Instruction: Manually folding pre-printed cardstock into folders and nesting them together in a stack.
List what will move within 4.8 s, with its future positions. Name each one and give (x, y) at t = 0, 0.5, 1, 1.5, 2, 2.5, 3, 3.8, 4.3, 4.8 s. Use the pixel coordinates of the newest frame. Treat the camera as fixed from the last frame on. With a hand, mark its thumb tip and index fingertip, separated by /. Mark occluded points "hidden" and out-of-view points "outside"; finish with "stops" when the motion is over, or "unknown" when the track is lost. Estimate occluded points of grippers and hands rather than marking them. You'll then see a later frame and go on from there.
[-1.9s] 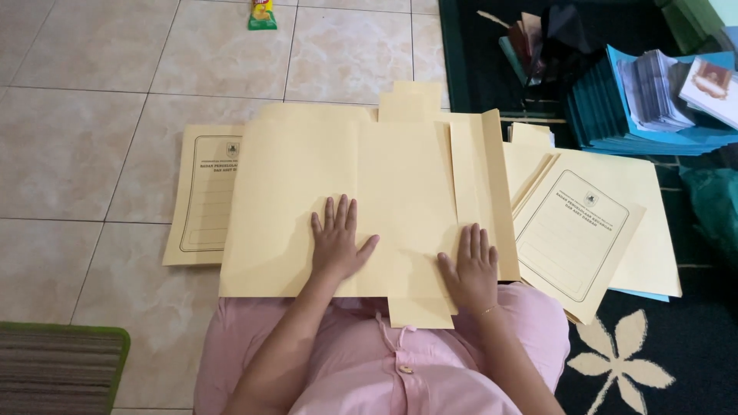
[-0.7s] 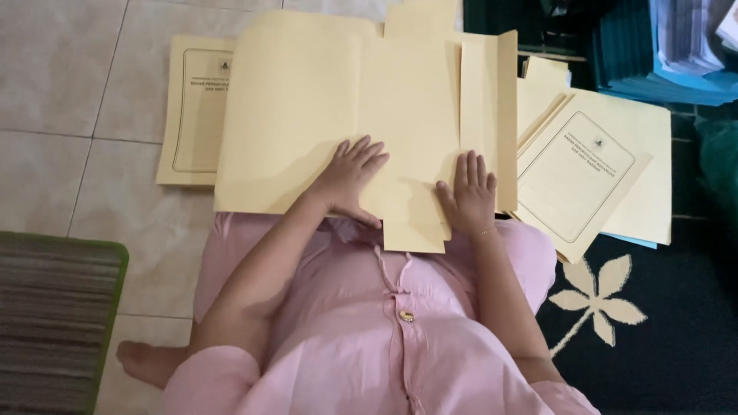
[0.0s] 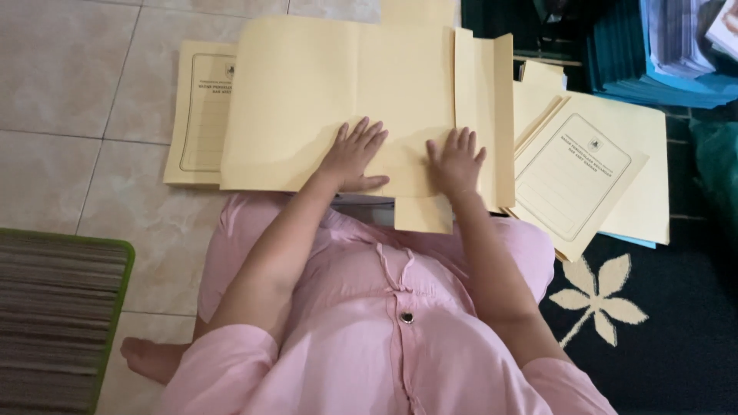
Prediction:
yellow printed cardstock folder: (355, 110) (354, 112) (358, 121) (355, 125) (356, 125) (361, 129) (359, 121) (362, 118) (418, 102) (418, 118)
left hand: (388, 184)/(384, 136) (373, 160)/(370, 128) (370, 162)/(366, 134) (370, 164)/(366, 137) (371, 161)/(366, 135) (370, 161)/(365, 136) (332, 150)/(299, 122) (262, 100)/(239, 101) (441, 122)/(435, 91) (402, 169)/(391, 134)
right hand: (426, 144)/(449, 133) (382, 175)/(393, 149) (391, 156)/(403, 130) (426, 40)/(453, 22) (373, 64)/(389, 45) (384, 87)/(394, 64) (421, 172)/(456, 130) (425, 169)/(462, 138) (430, 182)/(461, 144) (505, 155)/(503, 137)

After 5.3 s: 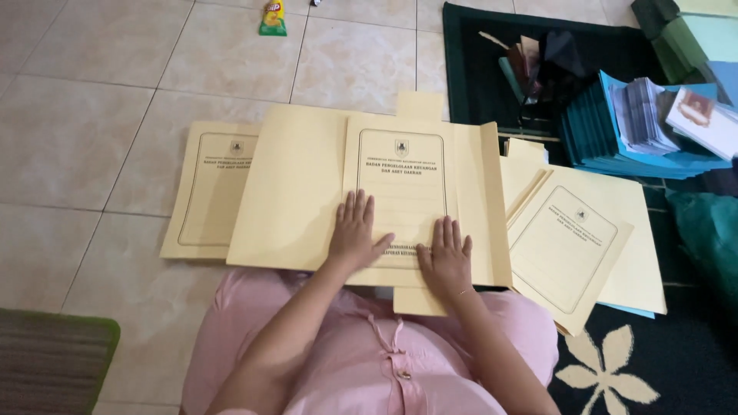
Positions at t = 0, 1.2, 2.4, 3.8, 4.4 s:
left hand: (392, 231)/(371, 199) (393, 236)/(370, 202) (392, 236)/(369, 201) (395, 164)/(373, 138) (395, 208)/(372, 179)
right hand: (419, 243)/(438, 221) (410, 158)/(430, 141) (415, 223)/(432, 201) (415, 227)/(432, 205) (415, 228)/(432, 207)

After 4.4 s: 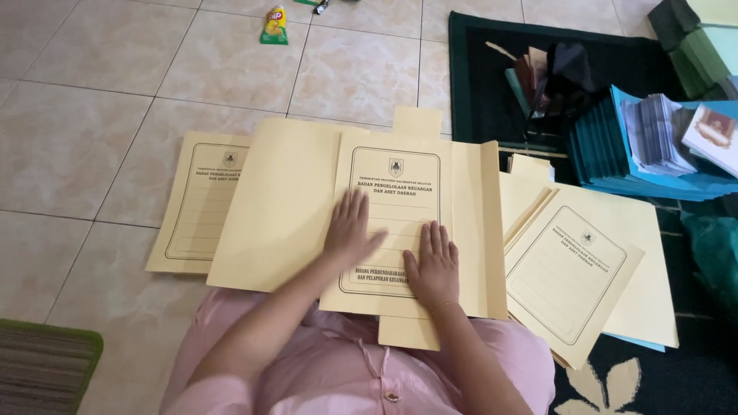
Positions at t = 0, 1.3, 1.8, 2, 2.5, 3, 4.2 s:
left hand: (386, 229)/(364, 196) (377, 266)/(355, 232) (376, 264)/(355, 231) (376, 265)/(354, 232) (375, 265)/(353, 232) (377, 263)/(354, 229) (385, 286)/(362, 248)
right hand: (406, 251)/(426, 228) (407, 202)/(429, 183) (405, 209)/(425, 187) (406, 174)/(429, 157) (399, 251)/(422, 226) (400, 214)/(426, 195) (399, 260)/(428, 237)

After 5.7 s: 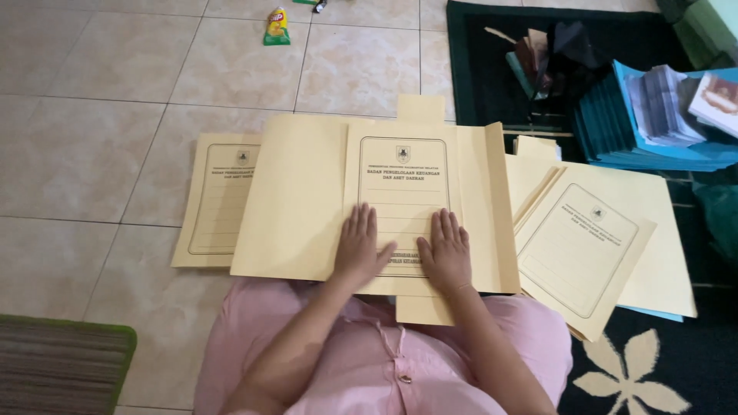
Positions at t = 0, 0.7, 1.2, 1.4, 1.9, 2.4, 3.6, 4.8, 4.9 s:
yellow printed cardstock folder: (404, 205) (401, 207) (397, 207) (400, 207) (398, 207) (403, 204) (601, 214) (575, 250) (575, 250)
yellow printed cardstock folder: (314, 198) (314, 198) (314, 198) (314, 198) (314, 198) (314, 198) (314, 198) (314, 198) (360, 203)
left hand: (395, 238)/(371, 207) (391, 252)/(370, 219) (391, 251)/(369, 220) (391, 250)/(369, 218) (391, 249)/(368, 216) (383, 235)/(354, 205) (521, 226)/(514, 201) (380, 234)/(370, 210) (365, 236)/(345, 206)
right hand: (419, 239)/(435, 217) (414, 160)/(433, 141) (411, 228)/(427, 204) (414, 165)/(429, 145) (428, 254)/(449, 231) (438, 255)/(460, 230) (627, 294)/(653, 278) (513, 254)/(533, 239) (488, 251)/(514, 233)

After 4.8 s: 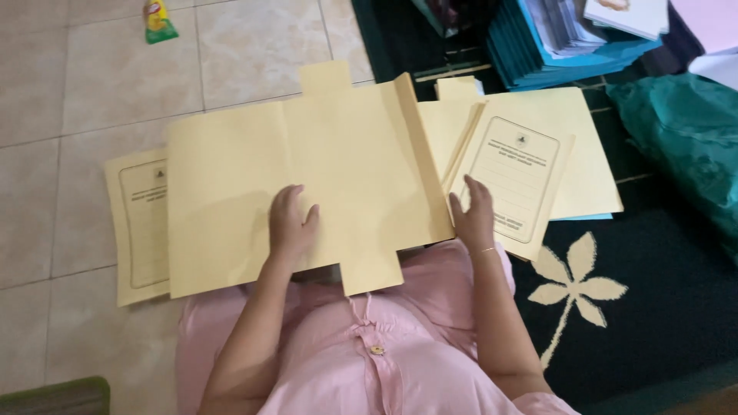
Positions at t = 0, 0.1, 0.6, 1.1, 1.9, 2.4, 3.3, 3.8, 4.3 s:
left hand: (319, 208)/(304, 186) (307, 213)/(280, 189) (308, 218)/(278, 198) (306, 219)/(278, 199) (304, 219)/(276, 198) (304, 220)/(276, 199) (319, 144)/(285, 122) (339, 241)/(312, 207) (332, 153)/(305, 127)
right hand: (453, 197)/(469, 178) (429, 199)/(450, 176) (378, 179)/(407, 157) (371, 144)/(396, 121) (367, 138)/(394, 115) (369, 155)/(396, 130) (371, 183)/(398, 157) stops

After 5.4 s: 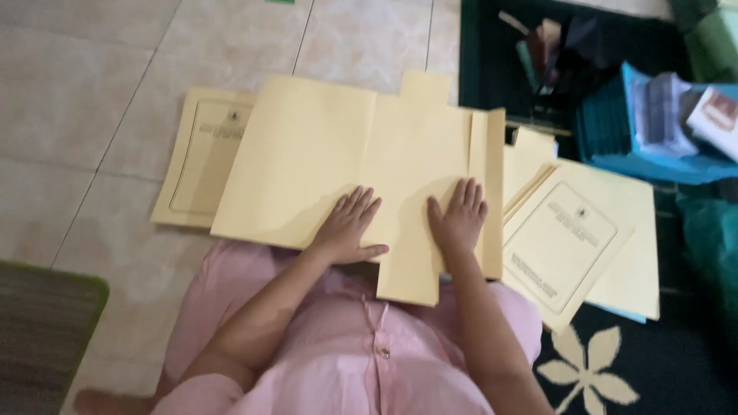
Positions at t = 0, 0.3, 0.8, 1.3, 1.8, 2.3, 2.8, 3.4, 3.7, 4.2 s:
yellow printed cardstock folder: (362, 171) (360, 168) (360, 165) (356, 165) (361, 173) (358, 186) (359, 183) (363, 184) stops
left hand: (387, 249)/(377, 200) (376, 283)/(378, 203) (382, 242)/(378, 200) (373, 229)/(377, 198) (375, 242)/(378, 205) (374, 255)/(377, 215) stops
right hand: (429, 201)/(462, 184) (428, 199)/(461, 181) (447, 189)/(448, 182) (398, 228)/(416, 203) (393, 197)/(408, 173) (400, 124)/(442, 99) (427, 117)/(458, 94) (447, 111)/(456, 100) (415, 123)/(430, 108) (400, 122)/(417, 105)

